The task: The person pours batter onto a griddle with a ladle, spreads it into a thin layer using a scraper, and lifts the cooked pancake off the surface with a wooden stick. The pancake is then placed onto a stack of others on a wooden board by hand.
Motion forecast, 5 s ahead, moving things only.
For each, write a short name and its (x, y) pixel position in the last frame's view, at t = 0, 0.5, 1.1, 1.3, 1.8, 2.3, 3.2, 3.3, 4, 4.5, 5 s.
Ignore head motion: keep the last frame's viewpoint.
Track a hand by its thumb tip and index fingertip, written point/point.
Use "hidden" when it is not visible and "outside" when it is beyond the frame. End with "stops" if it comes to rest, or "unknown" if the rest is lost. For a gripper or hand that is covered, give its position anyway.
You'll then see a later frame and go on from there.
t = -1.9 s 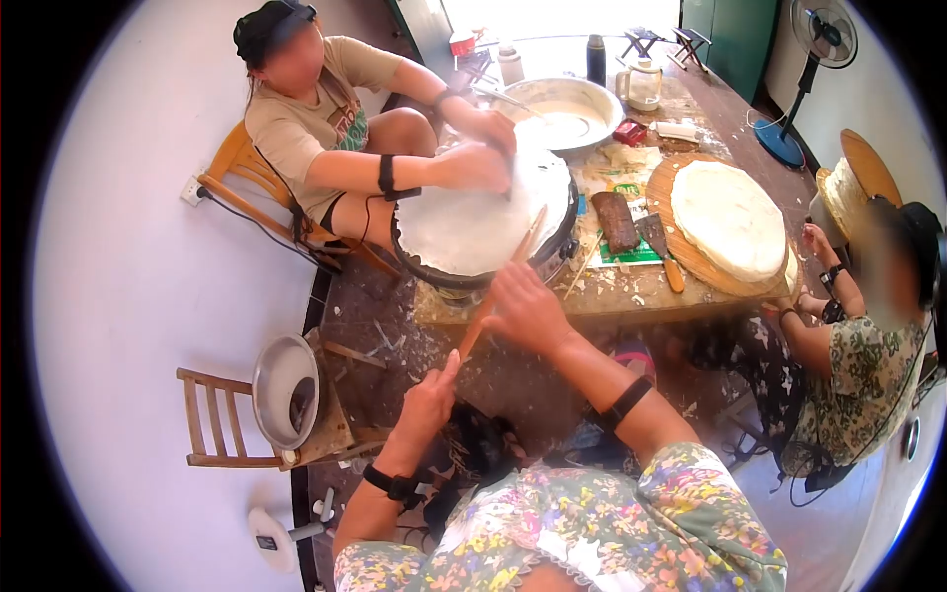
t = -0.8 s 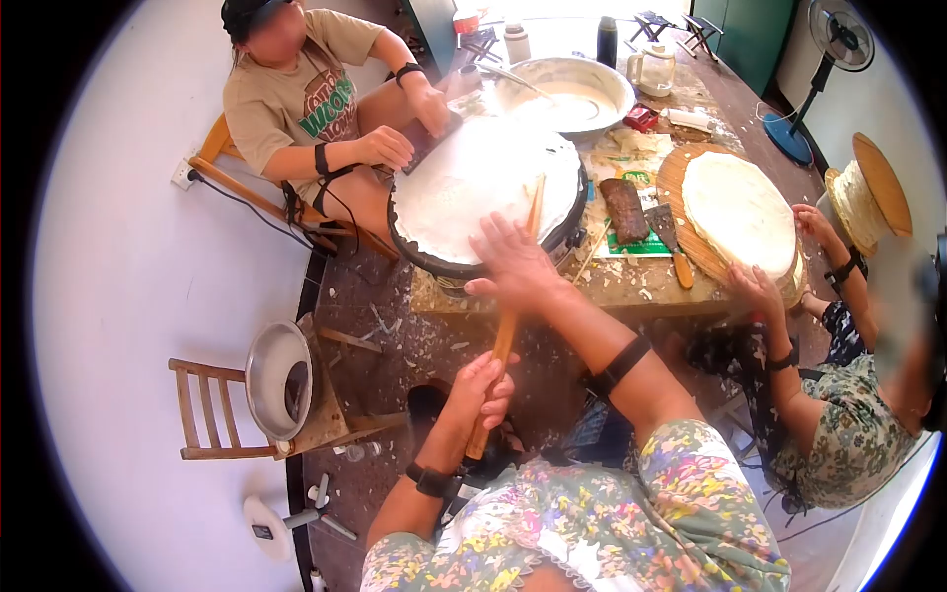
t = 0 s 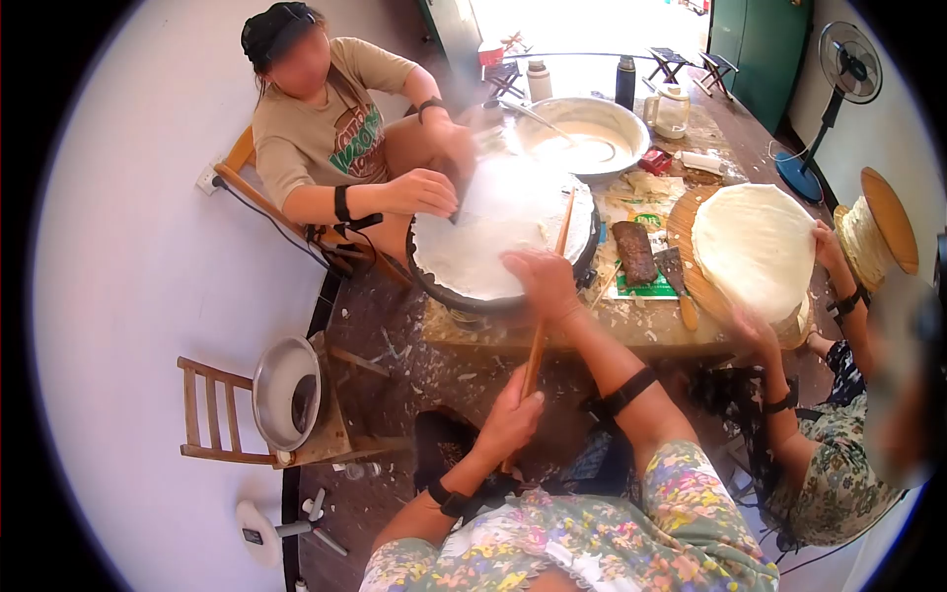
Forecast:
long wooden stick: (542, 329) (537, 315) (472, 332) (451, 338) (425, 346) (487, 357) (535, 379) (540, 380) (529, 346) (546, 386) (475, 337)
left hand: (541, 399)/(537, 364) (541, 380)/(534, 350) (488, 390)/(479, 366) (467, 391)/(459, 368) (436, 400)/(421, 371) (464, 424)/(460, 383) (485, 499)/(502, 472) (494, 500)/(509, 472) (476, 458)/(466, 433) (487, 479)/(480, 456) (454, 465)/(451, 442)
right hand: (508, 262)/(504, 254) (509, 233)/(509, 263) (418, 261)/(438, 287) (394, 267)/(418, 295) (374, 283)/(400, 302) (453, 288)/(475, 307) (608, 251)/(588, 241) (606, 253)/(586, 258) (565, 319)/(557, 325) (610, 276)/(605, 296) (594, 338)/(590, 341)

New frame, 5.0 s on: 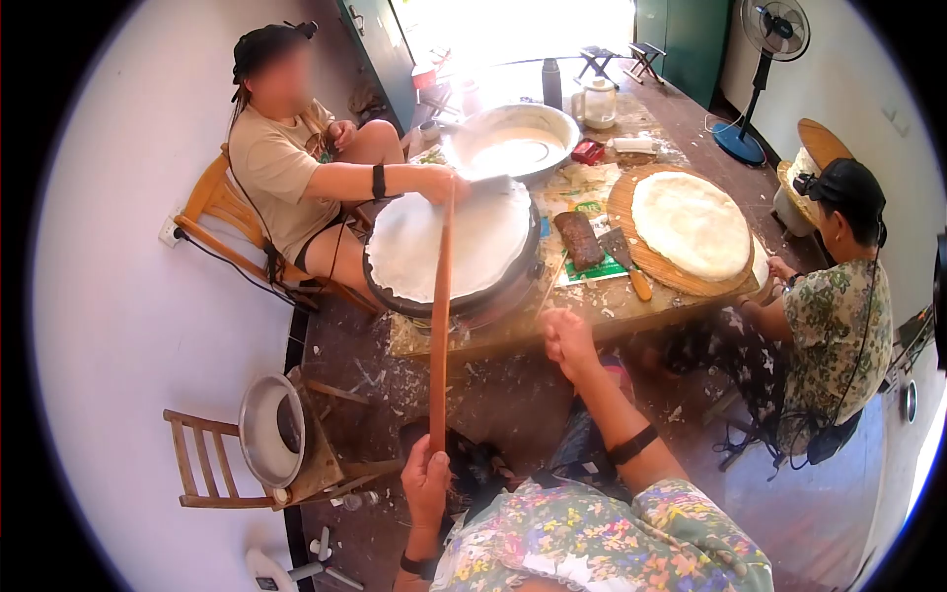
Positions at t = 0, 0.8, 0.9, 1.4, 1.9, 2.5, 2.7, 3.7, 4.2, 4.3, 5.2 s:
long wooden stick: (440, 329) (450, 297) (438, 291) (456, 274) (404, 299) (428, 291) (440, 325) (363, 401) (441, 322) (439, 338) (454, 302)
left hand: (442, 453)/(435, 434) (424, 397)/(416, 367) (411, 373)/(409, 342) (417, 350)/(417, 316) (386, 368)/(380, 340) (397, 349)/(401, 320) (404, 388)/(408, 357) (366, 486)/(351, 457) (411, 393)/(410, 362) (402, 410)/(402, 378) (421, 367)/(425, 335)
right hand: (552, 314)/(549, 318) (525, 204)/(533, 184) (478, 233)/(481, 203) (464, 256)/(477, 223) (408, 282)/(419, 246) (444, 267)/(461, 237) (454, 299)/(473, 263) (375, 410)/(361, 361) (444, 325)/(457, 276) (440, 342)/(453, 291) (455, 312)/(467, 266)

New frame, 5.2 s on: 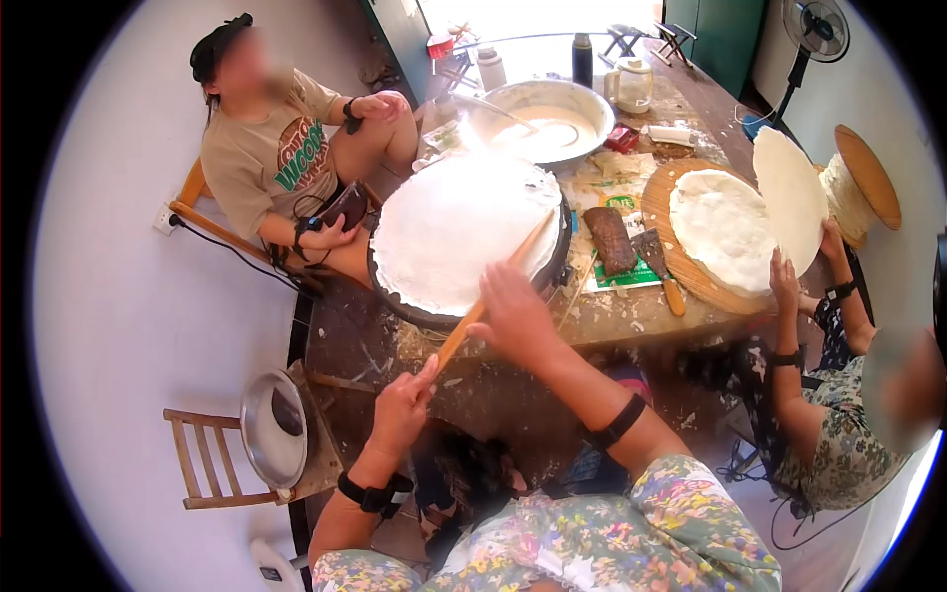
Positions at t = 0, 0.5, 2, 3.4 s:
long wooden stick: (471, 320) (496, 374) (339, 403) (479, 343)
thin white pancake: (466, 234) (466, 234) (451, 222) (498, 207)
left hand: (431, 392)/(437, 358) (461, 455)/(458, 424) (325, 479)/(315, 450) (472, 410)/(481, 381)
right hand: (471, 332)/(486, 278) (503, 386)/(503, 333) (457, 281)/(453, 276) (529, 260)/(526, 255)

